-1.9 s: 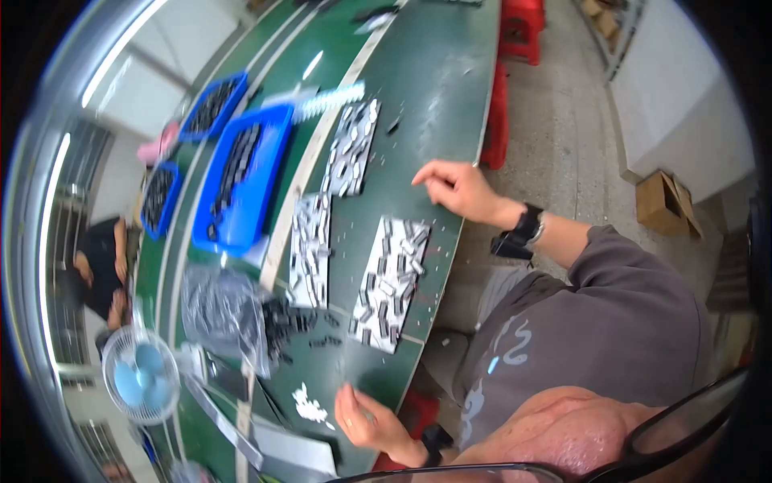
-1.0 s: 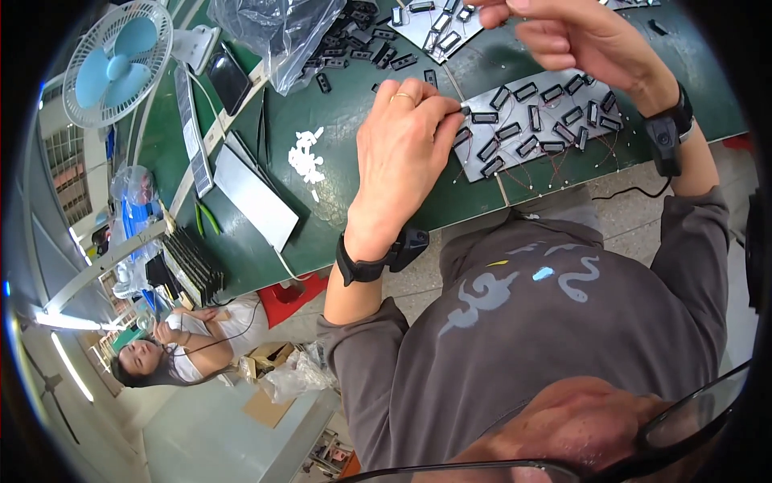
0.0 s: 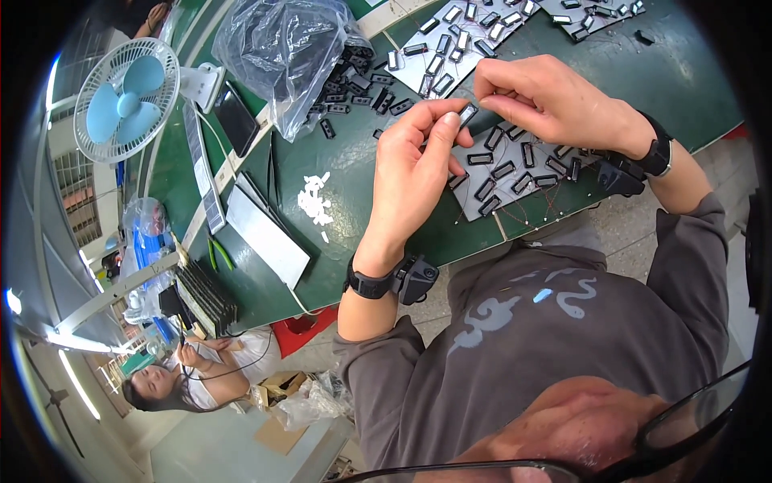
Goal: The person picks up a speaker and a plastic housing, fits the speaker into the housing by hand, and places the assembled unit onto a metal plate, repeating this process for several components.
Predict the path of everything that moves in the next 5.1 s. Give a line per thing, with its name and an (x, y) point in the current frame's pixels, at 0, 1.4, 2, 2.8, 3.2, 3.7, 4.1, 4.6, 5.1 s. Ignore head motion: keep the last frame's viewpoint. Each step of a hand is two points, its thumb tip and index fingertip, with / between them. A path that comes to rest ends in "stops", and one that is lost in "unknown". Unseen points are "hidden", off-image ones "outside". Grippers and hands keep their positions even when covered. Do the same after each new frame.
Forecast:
small black rectangular speaker: (467, 114) (461, 114) (463, 117) (470, 122) (474, 120) (468, 82) (466, 74) (460, 68) (460, 71)
black plastic housing: (401, 106) (401, 106) (401, 106) (401, 106) (401, 106) (401, 106) (407, 103) (443, 95) (457, 96)
left hand: (453, 118)/(465, 109) (475, 120)/(467, 95) (476, 123)/(473, 106) (459, 116)/(466, 85) (466, 118)/(467, 86) (339, 120)/(339, 105) (399, 116)/(396, 108) (429, 99)/(429, 98) (442, 101)/(447, 92)
right hand: (492, 105)/(500, 99) (481, 109)/(493, 114) (484, 118)/(496, 120) (481, 103)/(491, 117) (481, 105)/(491, 118) (486, 71)/(491, 85) (484, 61)/(489, 73) (484, 56)/(480, 72) (492, 62)/(478, 74)

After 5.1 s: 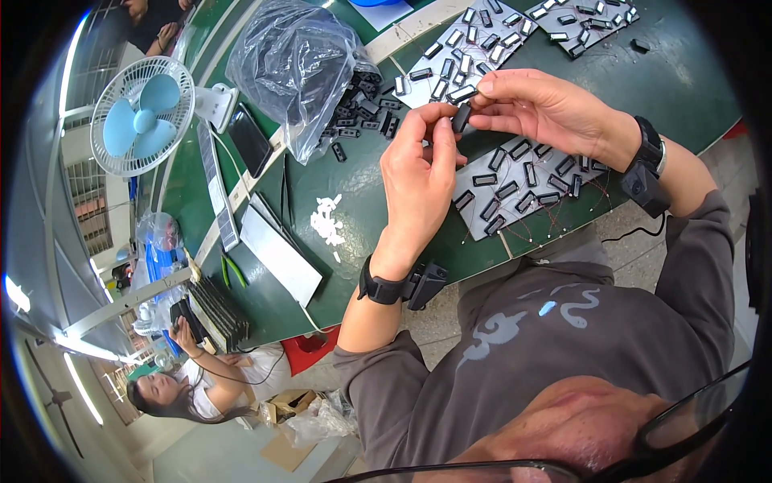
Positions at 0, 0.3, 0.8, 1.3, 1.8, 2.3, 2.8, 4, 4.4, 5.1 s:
small black rectangular speaker: (462, 93) (461, 100) (465, 111) hidden hidden hidden hidden hidden hidden hidden
black plastic housing: (461, 117) (462, 116) (459, 113) (462, 115) (462, 118) (462, 124) (465, 128) (503, 174) (551, 86) (568, 72)
small black rectangular speaker: (463, 200) (463, 200) (463, 200) (463, 200) (463, 200) (463, 200) (463, 200) (463, 200) (463, 200) (462, 165)
left hand: (447, 122)/(451, 113) (461, 131)/(451, 115) (453, 129)/(443, 104) (458, 133)/(449, 107) (457, 136)/(449, 112) (460, 140)/(453, 116) (458, 147)/(453, 122) (496, 184)/(483, 179) (447, 185)/(440, 174) (452, 181)/(445, 177)
right hand: (492, 82)/(479, 95) (486, 86)/(473, 100) (479, 104)/(486, 118) (478, 108)/(490, 120) (477, 111)/(490, 123) (477, 121)/(482, 129) (476, 126)/(485, 141) (514, 185)/(525, 165) (559, 95)/(569, 104) (569, 69)/(590, 69)

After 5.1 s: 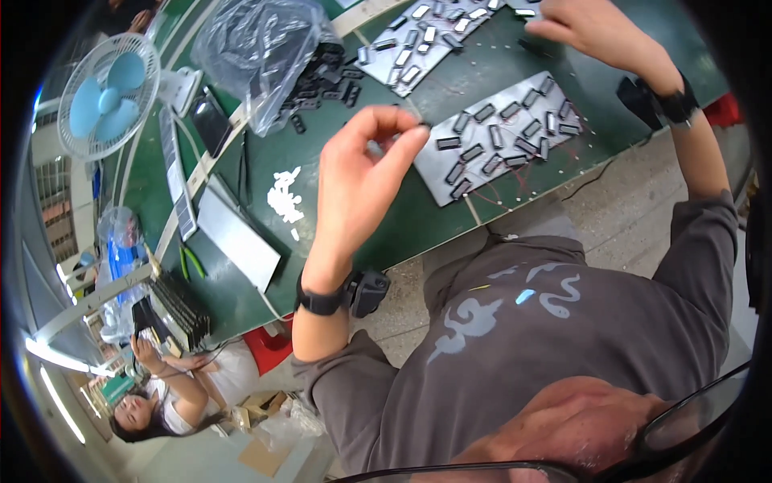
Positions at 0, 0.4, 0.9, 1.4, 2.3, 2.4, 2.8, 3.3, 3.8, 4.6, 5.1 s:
small black rectangular speaker: (425, 127) (425, 89) (431, 105) (433, 103) (436, 104) stops
left hand: (414, 145)/(407, 141) (424, 97)/(413, 93) (422, 104)/(430, 106) (421, 102)/(429, 104) (430, 105)/(432, 106) (430, 105)/(430, 107) (428, 104)/(431, 105) (427, 105)/(431, 103) (431, 107)/(434, 104) (430, 105)/(437, 101) (434, 115)/(438, 94)
right hand: (533, 40)/(555, 42) (445, 94)/(444, 116) (459, 89)/(458, 81) (463, 93)/(460, 85) (465, 103)/(463, 97) (464, 102)/(462, 95) (469, 102)/(465, 99) (467, 103)/(467, 99) (466, 104)/(471, 98) (454, 98)/(459, 104) (454, 91)/(466, 100)

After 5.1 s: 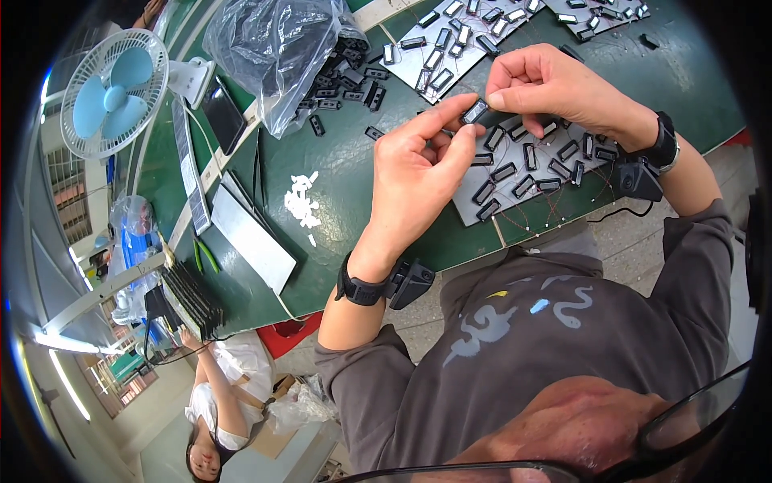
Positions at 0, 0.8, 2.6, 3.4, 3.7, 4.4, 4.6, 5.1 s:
small black rectangular speaker: (474, 111) (478, 86) (479, 90) hidden hidden hidden hidden hidden
black plastic housing: hidden (402, 149) (473, 92) (468, 98) (469, 100) (483, 103) (479, 102) (484, 114)
left hand: (468, 126)/(472, 102) (374, 157)/(366, 139) (464, 110)/(459, 83) (464, 113)/(459, 88) (463, 115)/(461, 89) (464, 122)/(469, 92) (473, 119)/(469, 90) (478, 133)/(463, 122)
right hand: (491, 101)/(502, 111) (501, 82)/(512, 91) (488, 83)/(494, 95) (487, 94)/(487, 104) (483, 107)/(482, 112) (490, 120)/(486, 113) (496, 114)/(491, 101) (504, 122)/(499, 107)

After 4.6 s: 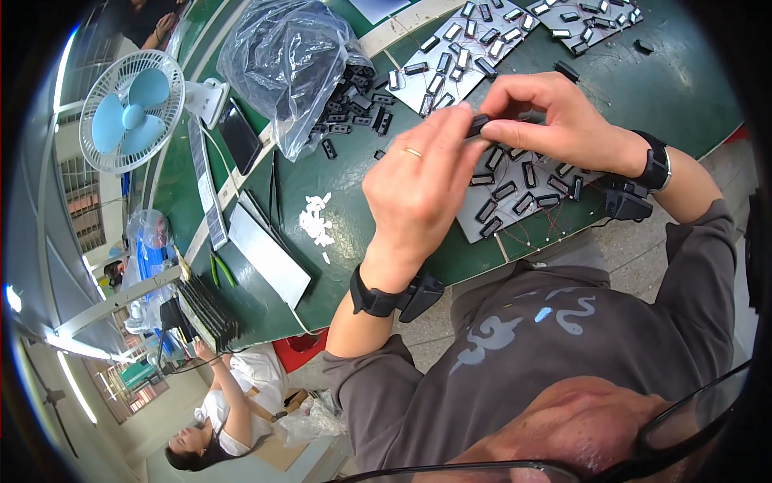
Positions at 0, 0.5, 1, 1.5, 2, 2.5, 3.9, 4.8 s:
black plastic housing: (478, 124) (484, 136) (491, 180) (558, 94) (562, 77) (553, 78) stops
small black rectangular speaker: (481, 179) (481, 179) (481, 179) (481, 179) (481, 179) (481, 176) (467, 147) (458, 146)
left hand: (473, 141)/(467, 114) (478, 154)/(463, 144) (494, 185)/(480, 174) (497, 174)/(481, 170) (486, 166)/(475, 171) (470, 185)/(471, 174) unknown
right hand: (494, 135)/(490, 123) (503, 142)/(496, 128) (513, 189)/(511, 169) (569, 120)/(576, 104) (577, 95)/(595, 86) (575, 107)/(571, 92) (496, 136)/(494, 129) (481, 130)/(483, 123)

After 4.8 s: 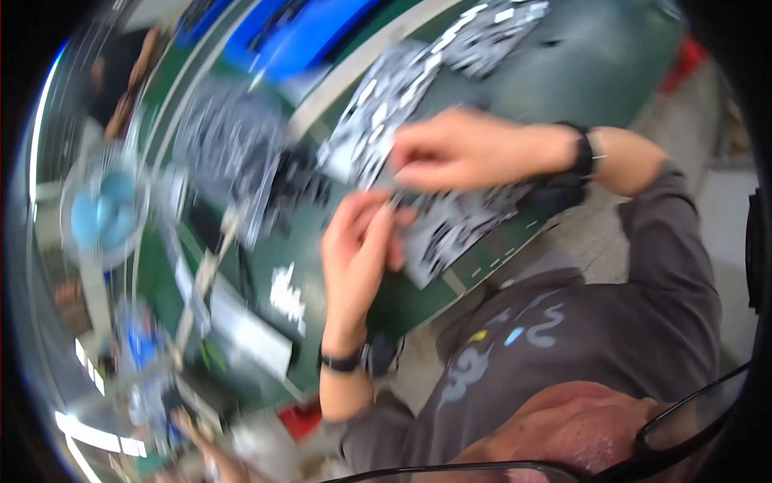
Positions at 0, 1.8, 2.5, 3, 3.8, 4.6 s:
small black rectangular speaker: hidden (423, 256) (380, 196) (393, 197) (400, 198) (401, 194)
left hand: (387, 211)/(387, 195) (416, 260)/(414, 251) (389, 205)/(379, 204) (394, 201)/(396, 188) (400, 201)/(406, 190) (401, 202)/(404, 180)

